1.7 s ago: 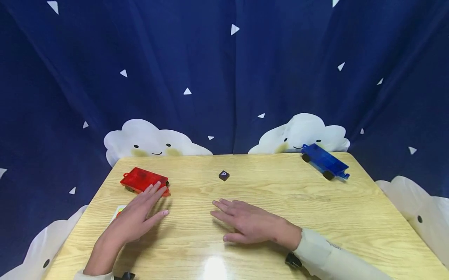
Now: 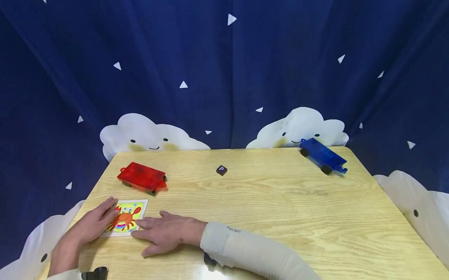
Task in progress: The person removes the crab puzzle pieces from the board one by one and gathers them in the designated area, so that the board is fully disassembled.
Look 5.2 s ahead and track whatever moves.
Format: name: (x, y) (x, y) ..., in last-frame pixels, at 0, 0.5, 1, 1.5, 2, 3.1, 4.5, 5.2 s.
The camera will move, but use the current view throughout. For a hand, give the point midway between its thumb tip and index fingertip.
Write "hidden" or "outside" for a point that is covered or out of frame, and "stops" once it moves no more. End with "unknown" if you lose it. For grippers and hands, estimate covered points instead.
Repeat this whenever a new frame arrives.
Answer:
crab puzzle board with white frame: (125, 218) (126, 218) (142, 216) (163, 216) (184, 213) (224, 199) stops
left hand: (121, 204) (124, 205) (138, 207) (158, 210) (178, 209) unknown
right hand: (138, 245) (139, 245) (157, 241) (181, 241) (204, 235) (244, 218) (224, 178) (219, 183)

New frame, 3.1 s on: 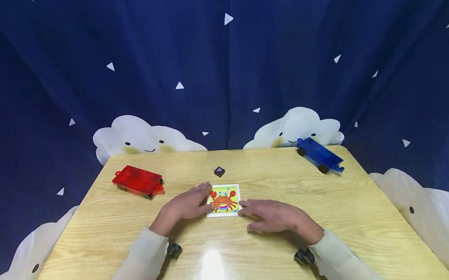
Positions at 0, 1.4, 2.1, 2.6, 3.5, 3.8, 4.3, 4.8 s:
right hand: (244, 220) (223, 179) (218, 185) (217, 185) (216, 184) (214, 184) (218, 184) (218, 185)

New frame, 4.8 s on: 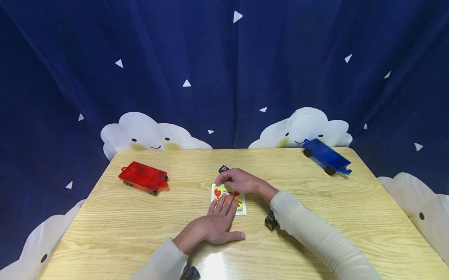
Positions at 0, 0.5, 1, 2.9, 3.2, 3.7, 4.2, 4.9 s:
yellow puzzle piece with red crab claw: (218, 191) (218, 191) (218, 190) (256, 185) (257, 185) (257, 186) hidden hidden
right hand: (222, 184) (222, 184) (220, 183) (258, 178) (259, 179) (253, 178) (232, 182) (228, 185)

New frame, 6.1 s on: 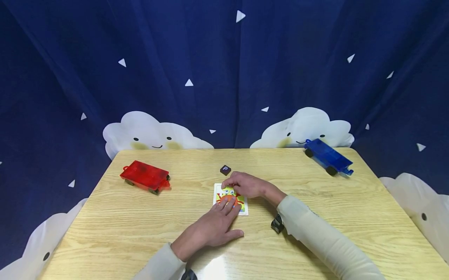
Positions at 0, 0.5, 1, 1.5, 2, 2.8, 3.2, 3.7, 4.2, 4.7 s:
yellow puzzle piece with crab eyes: (229, 191) (229, 191) (229, 191) (230, 190) (229, 189) (244, 182) (264, 182) (278, 184) stops
right hand: (230, 188) (230, 188) (230, 187) (228, 185) (229, 183) (245, 177) (264, 175) (278, 178) (279, 179) (275, 177)

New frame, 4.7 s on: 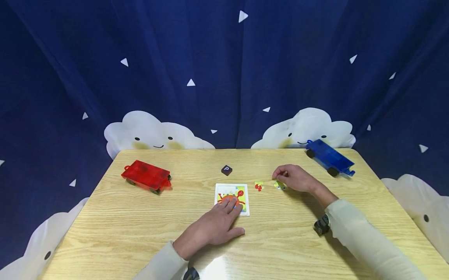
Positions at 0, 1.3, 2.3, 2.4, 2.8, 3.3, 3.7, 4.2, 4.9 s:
yellow puzzle piece with red claw and blue bubble: (241, 191) (241, 191) (240, 192) (240, 192) (239, 190) (244, 189) (265, 184) (292, 184) (301, 184)
right hand: (276, 178) (241, 192) (241, 189) (241, 189) (240, 184) (246, 182) (267, 178) (293, 178) (302, 178)

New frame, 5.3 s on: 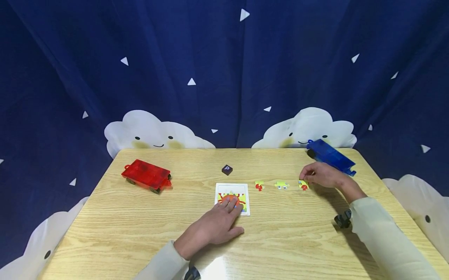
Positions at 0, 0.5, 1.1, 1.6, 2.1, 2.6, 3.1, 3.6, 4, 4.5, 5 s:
left hand: (245, 216) (244, 217) (245, 217) (245, 223) (247, 226) (250, 230) unknown
right hand: (303, 178) (301, 177) (261, 180) (236, 186) (227, 188) (226, 190) stops

